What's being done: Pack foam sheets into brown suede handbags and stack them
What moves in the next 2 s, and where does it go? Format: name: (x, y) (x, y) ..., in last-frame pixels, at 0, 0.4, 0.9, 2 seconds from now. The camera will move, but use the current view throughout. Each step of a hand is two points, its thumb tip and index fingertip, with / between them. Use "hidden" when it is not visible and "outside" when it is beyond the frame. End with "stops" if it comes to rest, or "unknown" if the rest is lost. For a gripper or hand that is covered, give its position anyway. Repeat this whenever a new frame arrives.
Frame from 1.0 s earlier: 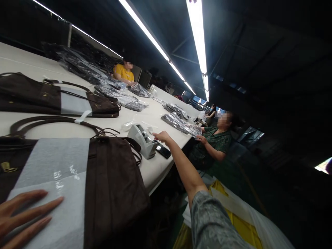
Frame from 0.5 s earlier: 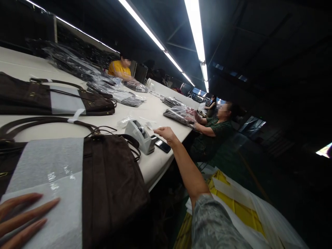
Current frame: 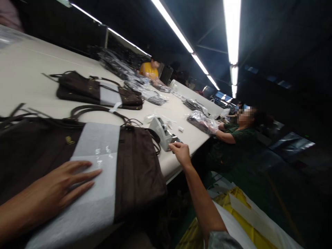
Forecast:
piece of clear tape: (168, 145) (82, 157) (79, 158) (84, 153)
left hand: (94, 182)/(101, 174) (87, 189)/(99, 175) (81, 192)/(97, 179) (82, 191)/(98, 179)
right hand: (167, 144)/(167, 148) (83, 151)/(88, 154) (80, 156)/(80, 159) (81, 148)/(98, 144)

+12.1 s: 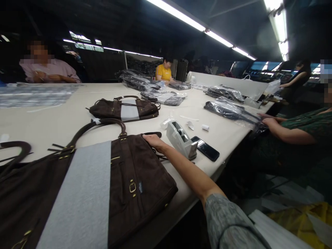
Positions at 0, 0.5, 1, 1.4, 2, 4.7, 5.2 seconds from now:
brown suede handbag with white foam wrap: (86, 190) (86, 194) (88, 211) (76, 223) (94, 208) (77, 208) (50, 105)
right hand: (142, 136)/(142, 142) (139, 144)/(145, 143) (146, 148)/(149, 147) (134, 165)/(136, 150) (141, 178)/(147, 161) (147, 173)/(151, 165) (137, 77)/(142, 79)

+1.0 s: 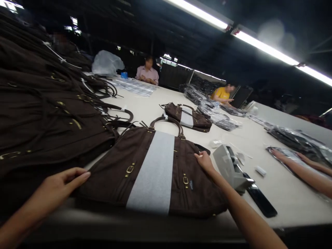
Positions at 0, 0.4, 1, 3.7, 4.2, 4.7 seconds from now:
brown suede handbag with white foam wrap: (155, 173) (153, 175) (154, 174) (165, 167) (175, 104) (187, 106)
left hand: (89, 171)/(88, 177) (119, 137)/(121, 137) (131, 137)/(127, 135) unknown
right hand: (196, 155)/(198, 156) (192, 162)/(193, 152) (186, 176)/(192, 166) (213, 176)/(211, 171) (234, 104)/(231, 106) (213, 110)/(216, 112)

